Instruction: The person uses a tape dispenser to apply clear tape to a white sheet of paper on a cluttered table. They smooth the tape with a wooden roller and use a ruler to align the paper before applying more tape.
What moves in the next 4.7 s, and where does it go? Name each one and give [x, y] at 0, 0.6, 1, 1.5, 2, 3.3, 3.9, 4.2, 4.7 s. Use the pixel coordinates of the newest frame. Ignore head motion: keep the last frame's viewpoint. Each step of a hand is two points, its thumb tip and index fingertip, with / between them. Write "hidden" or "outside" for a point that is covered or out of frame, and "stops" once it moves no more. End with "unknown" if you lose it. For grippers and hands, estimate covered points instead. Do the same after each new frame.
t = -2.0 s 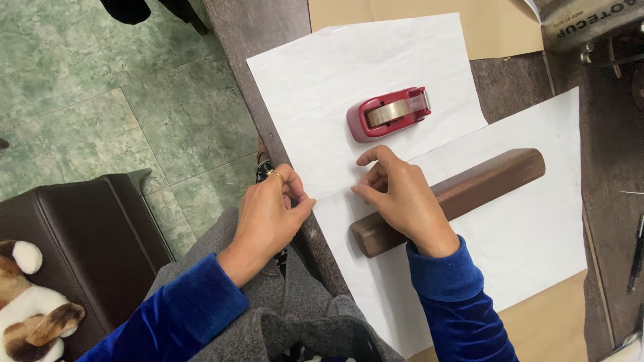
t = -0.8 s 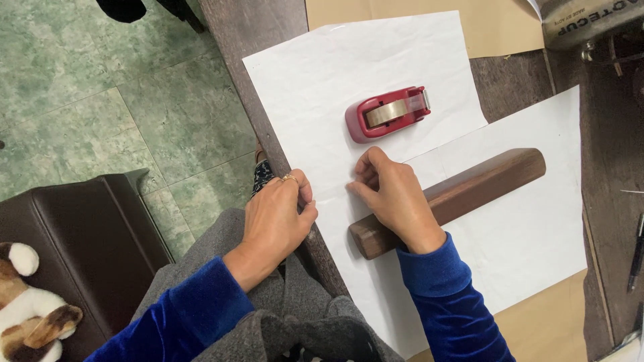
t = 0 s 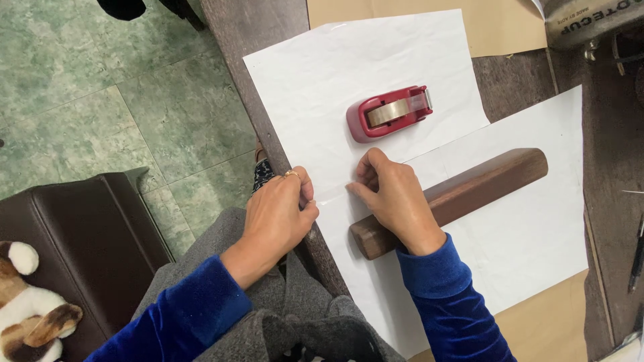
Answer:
clear tape strip: hidden hidden hidden hidden hidden [451, 120] [393, 183] stops
left hand: [311, 208]/[307, 203] [324, 211]/[342, 191] [293, 229]/[315, 196] [332, 175]/[338, 135] [389, 144]/[377, 102] [429, 152]/[405, 91] [375, 191]/[369, 185] [364, 192]/[358, 186] [371, 190]/[361, 171]
right hand: [354, 189]/[359, 177] [353, 188]/[369, 178] [352, 186]/[375, 183] [447, 109]/[447, 112] [405, 110]/[406, 108] [466, 123]/[470, 127] [408, 195]/[408, 180] [403, 193]/[406, 181] [411, 184]/[416, 173]

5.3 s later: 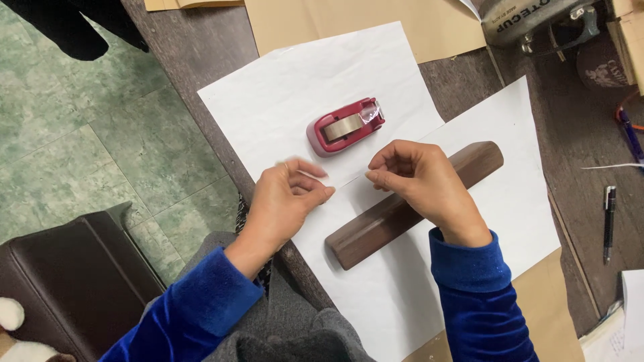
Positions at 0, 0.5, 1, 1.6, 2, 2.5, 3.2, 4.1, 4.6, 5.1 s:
clear tape strip: hidden hidden hidden hidden hidden hidden hidden [390, 105] [391, 97] [398, 159]
left hand: [330, 194]/[324, 179] [326, 194]/[321, 182] [326, 196]/[322, 189] [328, 196]/[324, 189] [326, 195]/[325, 188] [322, 212]/[348, 182] [350, 151]/[337, 102] [351, 148]/[334, 109] [354, 150]/[338, 101] [383, 168]/[377, 163]
right hand: [368, 180]/[369, 170] [369, 179]/[372, 161] [366, 178]/[372, 164] [365, 178]/[372, 167] [363, 177]/[372, 167] [361, 176]/[382, 170] [368, 109]/[360, 103] [406, 96]/[418, 98] [406, 94]/[423, 97] [412, 156]/[423, 154]

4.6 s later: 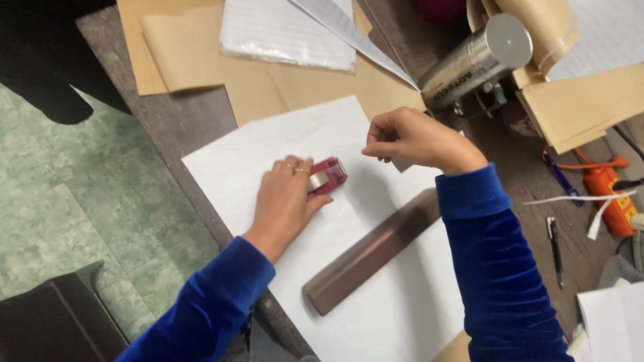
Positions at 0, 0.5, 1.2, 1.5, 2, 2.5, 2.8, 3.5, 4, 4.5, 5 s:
clear tape strip: [352, 160] [362, 211] [365, 215] [370, 211] [370, 213] [365, 212] [362, 211] [362, 212] [362, 210] [365, 208] [355, 212]
left hand: [326, 203]/[310, 163] [350, 218]/[345, 215] [347, 225]/[343, 224] [349, 218]/[346, 206] [347, 222]/[347, 221] [343, 224]/[345, 217] [341, 224]/[344, 219] [340, 225]/[343, 219] [338, 223]/[344, 215] [351, 226]/[365, 207] [329, 242]/[340, 225]
right hand: [363, 157]/[378, 159] [373, 207]/[382, 206] [379, 217]/[382, 210] [386, 209]/[388, 199] [385, 211]/[386, 204] [380, 206]/[379, 190] [378, 206]/[378, 193] [375, 205]/[378, 195] [376, 204]/[379, 194] [377, 203]/[385, 193] [377, 192]/[382, 189]

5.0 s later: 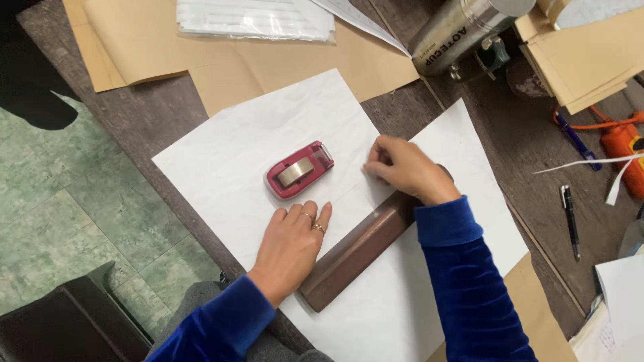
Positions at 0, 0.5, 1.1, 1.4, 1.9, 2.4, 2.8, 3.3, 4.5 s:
clear tape strip: hidden hidden [329, 153] [329, 154] [334, 152] [334, 150] [325, 149] [341, 146] [385, 161]
left hand: [316, 227]/[328, 208] [311, 195]/[290, 154] [309, 194]/[291, 158] [308, 195]/[289, 158] [307, 195]/[289, 160] [307, 193]/[290, 158] [309, 193]/[289, 157] [308, 196]/[290, 158] [367, 165]/[360, 169]
right hand: [366, 169]/[372, 166] [314, 165]/[311, 165] [331, 151]/[341, 149] [332, 148]/[346, 146] [346, 150]/[355, 149] [341, 143]/[351, 140] [326, 143]/[337, 135] [352, 139]/[370, 142] [399, 164]/[401, 154]

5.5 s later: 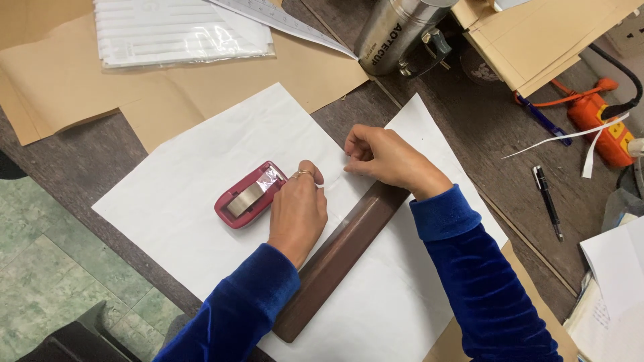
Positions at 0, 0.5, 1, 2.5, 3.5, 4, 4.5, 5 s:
long dark wooden block: [341, 256] [341, 256] [341, 256] [341, 256] [357, 249] [351, 234] [356, 252] [343, 273]
left hand: [318, 191]/[317, 185] [320, 191]/[320, 184] [320, 192]/[321, 184] [176, 304]/[183, 281] [329, 295]/[326, 236] [322, 278]/[314, 224] [328, 285]/[322, 247] [324, 313]/[301, 265]
right hand: [348, 169]/[349, 154] [349, 169]/[351, 157] [348, 171]/[352, 159] [446, 238]/[442, 240] [415, 302]/[416, 313] [444, 295]/[445, 306] [462, 295]/[458, 297] [423, 281]/[421, 286]

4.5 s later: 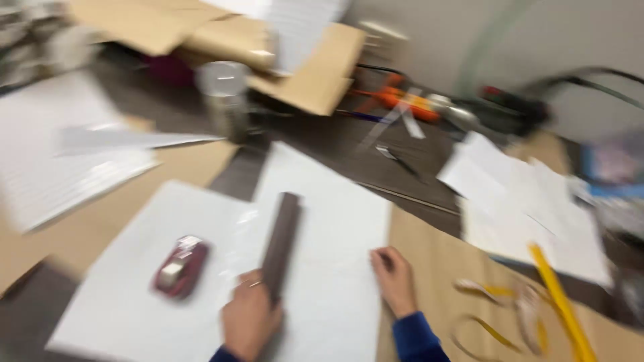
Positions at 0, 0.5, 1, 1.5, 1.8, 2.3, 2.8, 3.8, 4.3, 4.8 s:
long dark wooden block: [276, 263] [238, 269] [51, 256] [66, 240] [90, 221] [70, 243] stops
triangular paper piece with writing: [121, 139] [121, 139] [121, 139] [121, 139] [121, 139] [121, 139] [121, 139] [121, 139] [121, 139] [130, 183]
left hand: [277, 304]/[259, 277] [256, 311]/[228, 288] [69, 289]/[33, 277] [72, 273]/[41, 252] [77, 287]/[84, 291] [108, 319]/[84, 315] [115, 310]/[80, 302] [114, 306]/[95, 315] [110, 300]/[96, 307] [106, 282]/[71, 271]
right hand: [373, 255]/[372, 258] [342, 260]/[344, 265] [338, 257]/[340, 263] [341, 256]/[342, 262] [402, 243]/[402, 246] [424, 214]/[430, 212] [385, 200]/[396, 204] [396, 213]/[405, 204] [220, 161]/[213, 156] [234, 173]/[229, 174]

